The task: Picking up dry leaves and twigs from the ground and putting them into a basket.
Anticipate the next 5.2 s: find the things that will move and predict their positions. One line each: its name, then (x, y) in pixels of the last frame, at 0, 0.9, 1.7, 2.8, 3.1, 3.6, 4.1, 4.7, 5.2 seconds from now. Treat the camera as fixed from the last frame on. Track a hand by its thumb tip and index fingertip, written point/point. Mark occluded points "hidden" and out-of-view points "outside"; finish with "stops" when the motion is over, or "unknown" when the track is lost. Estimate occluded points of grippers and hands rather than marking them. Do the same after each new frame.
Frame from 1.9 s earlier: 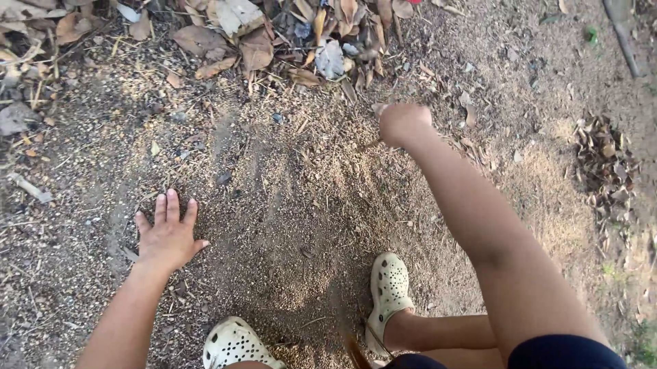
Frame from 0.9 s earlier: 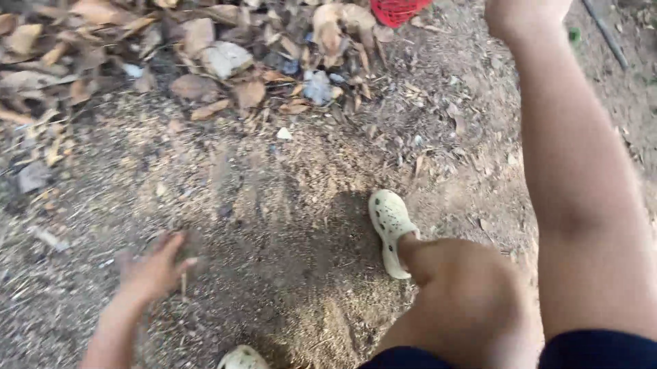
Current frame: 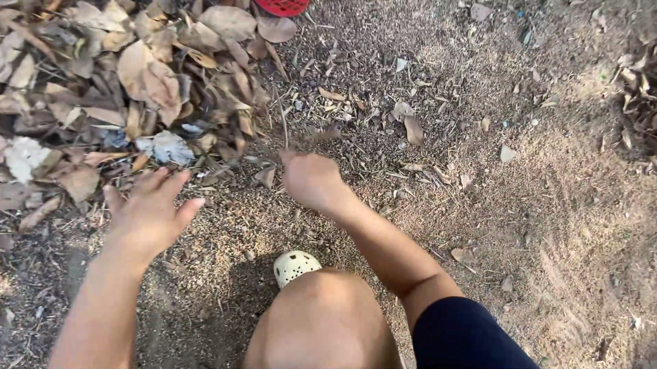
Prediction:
pair of thin twigs: (284, 128) (329, 114) (332, 99) (349, 207) (305, 157) (292, 108) (148, 78) (273, 53) (278, 118)
pile of dry brown leaves: (128, 92) (128, 92) (128, 92) (128, 92) (128, 92) (128, 92) (108, 118) (97, 114) (97, 114)
left hand: (198, 203)/(181, 174) (238, 202)/(222, 177) (228, 195)/(208, 166) (247, 207)/(233, 183) (243, 210)/(230, 184) (195, 209)/(183, 202) (169, 217)/(162, 216) (159, 210)/(157, 210) (147, 217)/(139, 218)
right hand: (299, 168)/(294, 160) (339, 158)/(346, 130) (324, 146)/(338, 121) (371, 188)/(369, 189) (286, 198)/(290, 203) (276, 123)/(276, 129) (157, 106)/(163, 107) (249, 91)/(247, 89) (254, 148)/(254, 148)

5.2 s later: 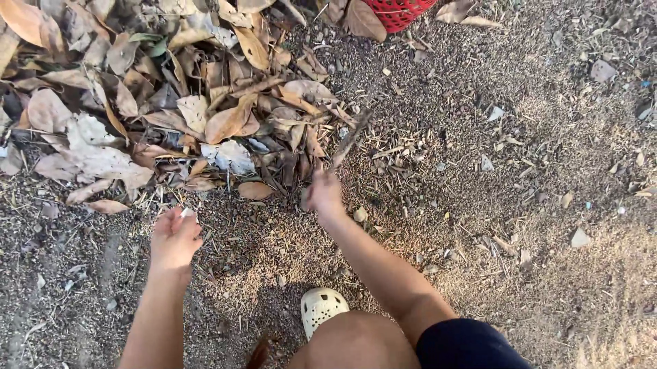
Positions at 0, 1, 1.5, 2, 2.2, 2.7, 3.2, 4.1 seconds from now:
pair of thin twigs: (349, 141) (21, 147) (34, 122) (40, 138) (34, 200) (138, 220) (184, 186) (265, 125)
pile of dry brown leaves: (169, 97) (169, 97) (169, 97) (169, 97) (169, 97) (169, 97) (154, 65) (162, 63)
left hand: (193, 214)/(184, 209) (84, 165)/(92, 173) (92, 175)/(92, 185) (109, 176)/(120, 181) (124, 202)/(135, 196) (133, 242)/(155, 235) (134, 254)/(154, 248) (174, 213)/(170, 214)
right hand: (316, 167)/(315, 166) outside outside outside (140, 287)/(136, 270) (184, 226)/(183, 221) (236, 29)/(246, 33) (302, 134)/(295, 131)

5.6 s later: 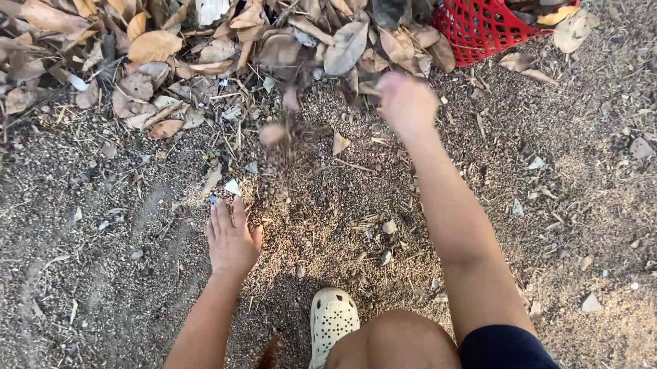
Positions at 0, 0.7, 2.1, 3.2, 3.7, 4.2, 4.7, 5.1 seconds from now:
pair of thin twigs: hidden hidden (360, 61) hidden (52, 126) (112, 10) (80, 68) (171, 128)
pile of dry brown leaves: (262, 46) (268, 43) (248, 5) outside outside outside outside outside
left hand: (258, 225)/(234, 196) (215, 204)/(195, 203) (72, 83)/(71, 40) outside outside outside outside outside
right hand: (382, 96)/(381, 95) (349, 66)/(352, 69) (422, 90)/(424, 86) (201, 3)/(222, 13) (71, 118)/(92, 119) (132, 18)/(151, 18) (103, 57)/(122, 65) (185, 103)/(195, 102)

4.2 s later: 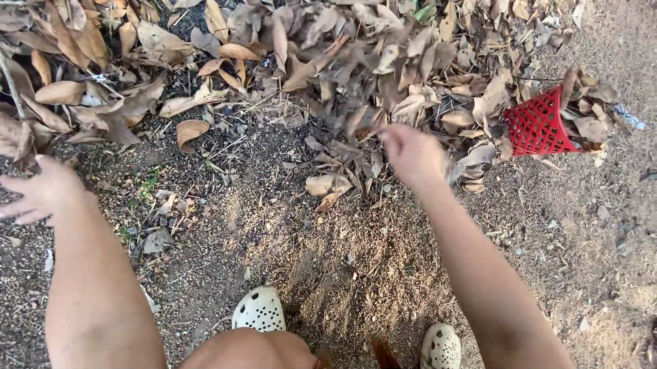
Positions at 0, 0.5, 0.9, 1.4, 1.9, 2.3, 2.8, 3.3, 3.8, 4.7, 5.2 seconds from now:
pair of thin twigs: (354, 127) (300, 158) (359, 205) (395, 122) (376, 110) (330, 156) (340, 145) (398, 82) (317, 133) (408, 81) (394, 182)
pile of dry brown leaves: (339, 72) (334, 69) (339, 80) (353, 68) (351, 67) (351, 50) (351, 50) (361, 45) (351, 54) (363, 46) (372, 62)
left hand: (42, 159)/(6, 176) (175, 91)/(173, 86) (214, 152)/(173, 117) (284, 183)/(285, 142) (238, 174)/(232, 147) (209, 148)/(195, 123) (226, 109)/(171, 77) (271, 79)/(260, 59) (202, 112)/(175, 96) (235, 125)/(207, 99) (303, 193)/(309, 164)
right hand: (381, 139)/(383, 135) (328, 155)/(334, 159) (381, 190)/(378, 187) (428, 128)/(428, 119) (405, 127)/(409, 126) (361, 148)/(364, 149) (366, 136)/(372, 136) (418, 101)/(416, 98) (336, 128)/(343, 133) (430, 101)/(433, 103) (415, 179)/(414, 177)

